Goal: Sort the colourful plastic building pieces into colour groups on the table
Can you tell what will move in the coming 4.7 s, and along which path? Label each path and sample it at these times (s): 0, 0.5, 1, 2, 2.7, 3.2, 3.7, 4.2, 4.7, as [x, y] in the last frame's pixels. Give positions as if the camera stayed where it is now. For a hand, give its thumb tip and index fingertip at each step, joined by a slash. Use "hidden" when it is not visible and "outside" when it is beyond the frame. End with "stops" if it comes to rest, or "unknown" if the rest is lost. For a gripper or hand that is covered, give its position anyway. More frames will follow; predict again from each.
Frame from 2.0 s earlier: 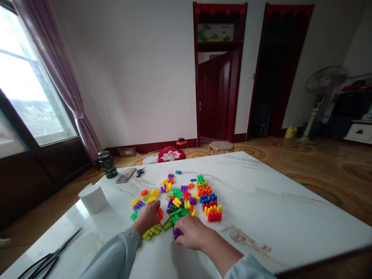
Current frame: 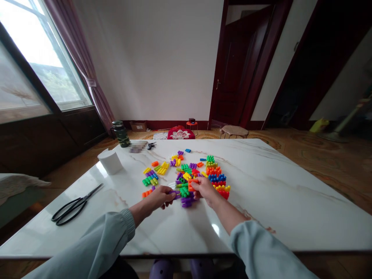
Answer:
small purple building piece: [176, 195] [177, 184] [176, 186] [176, 186] [176, 186] hidden hidden hidden hidden
green building piece: hidden hidden hidden [155, 181] [157, 180] [173, 184] [181, 184] [185, 188] [185, 188]
left hand: [182, 196]/[173, 201] [177, 187]/[175, 179] [164, 188]/[169, 184] [151, 187]/[153, 177] [154, 183]/[159, 177] [171, 185]/[174, 180] [182, 179]/[182, 176] [169, 192]/[175, 186] [170, 191]/[173, 184]
right hand: [188, 185]/[190, 185] [192, 185]/[192, 182] [188, 188]/[186, 179] [186, 213]/[184, 208] [185, 210]/[182, 204] [180, 191]/[182, 179] [182, 185]/[183, 187] [191, 183]/[190, 179] [186, 190]/[183, 187]

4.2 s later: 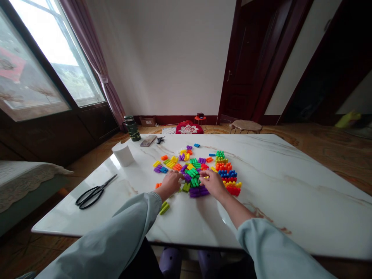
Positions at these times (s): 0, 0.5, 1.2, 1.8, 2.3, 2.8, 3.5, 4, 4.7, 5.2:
white building piece: hidden [182, 179] [197, 182] [231, 196] stops
yellow building piece: hidden hidden hidden hidden hidden hidden hidden hidden [184, 153] [198, 169]
left hand: [178, 185]/[184, 180] [179, 184]/[182, 177] [190, 183]/[198, 181] [192, 192]/[198, 191] [196, 201]/[207, 190] [182, 189]/[183, 182] [185, 155]/[184, 150] unknown
right hand: [200, 178]/[199, 173] [195, 184]/[192, 181] [198, 185]/[195, 174] [239, 196]/[234, 195] [233, 191]/[230, 189] [203, 190]/[204, 182] [194, 198]/[192, 192] [197, 208]/[197, 205] [199, 188]/[198, 177] [189, 171]/[190, 170]

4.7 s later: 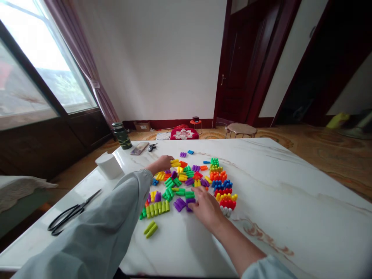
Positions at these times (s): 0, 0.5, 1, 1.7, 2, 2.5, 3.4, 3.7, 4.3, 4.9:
white building piece: hidden [173, 183] [172, 184] [181, 186] [191, 179] [181, 189] [242, 212] [237, 213] [235, 211] [233, 210]
yellow building piece: [175, 163] [188, 183] [198, 181] hidden hidden hidden hidden hidden hidden hidden
left hand: [170, 168]/[175, 166] [178, 188]/[175, 190] [174, 173]/[175, 183] [189, 191]/[184, 191] [188, 200]/[186, 194] [186, 184]/[185, 170] [188, 185]/[186, 180] [183, 185]/[182, 182] [168, 191]/[170, 191] [169, 198]/[174, 197]
right hand: [190, 204]/[190, 190] [179, 186]/[180, 184] [188, 182]/[192, 181] unknown

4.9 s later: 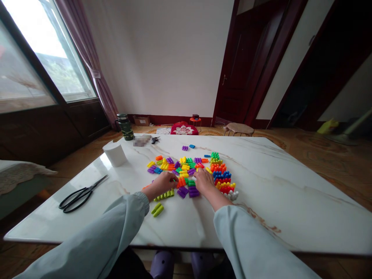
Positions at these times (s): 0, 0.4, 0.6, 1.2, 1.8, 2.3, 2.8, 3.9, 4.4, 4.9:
small white building piece: hidden [187, 176] [192, 175] [230, 175] [236, 198] [233, 197] hidden [232, 196] stops
left hand: [174, 184]/[178, 184] [186, 181]/[189, 175] [189, 179]/[190, 182] [196, 191]/[200, 186] [192, 190]/[197, 188] [189, 192]/[194, 189] [186, 185]/[191, 182] [180, 157]/[180, 158] [183, 189]/[189, 180] [186, 201]/[191, 187]
right hand: [198, 179]/[195, 178] [192, 178]/[190, 175] [193, 176]/[190, 175] [231, 178]/[230, 175] [241, 202]/[238, 198] [240, 200]/[236, 194] [203, 193]/[201, 190] [189, 206]/[188, 200] [188, 212]/[188, 204] [191, 208]/[190, 201]

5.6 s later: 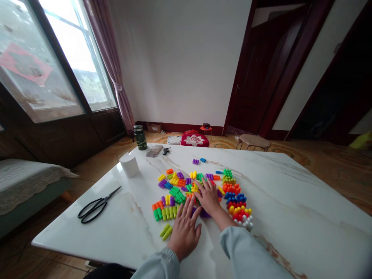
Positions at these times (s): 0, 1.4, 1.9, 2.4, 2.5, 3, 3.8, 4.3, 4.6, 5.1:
purple three-peg piece: hidden hidden [221, 197] [221, 197] [221, 197] [221, 197] hidden hidden hidden [242, 202]
right hand: [197, 192]/[196, 182] [199, 184]/[197, 182] [197, 193]/[192, 190] [202, 217]/[199, 204] [202, 218]/[199, 204] [202, 220]/[199, 205] [200, 196]/[204, 186] [207, 187]/[205, 184] [207, 187]/[208, 185] [245, 204]/[244, 199]

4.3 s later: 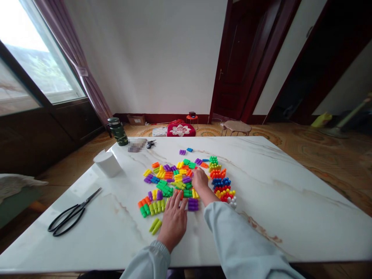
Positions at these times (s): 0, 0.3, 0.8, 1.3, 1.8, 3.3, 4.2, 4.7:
purple three-peg piece: hidden hidden [226, 187] [227, 210] [228, 210] [224, 199] stops
right hand: [195, 176]/[192, 173] [194, 176]/[195, 174] [229, 188]/[228, 183] [235, 213]/[232, 209] [226, 210]/[235, 216] [217, 198]/[231, 186] [187, 180]/[182, 180] [192, 181]/[188, 179]

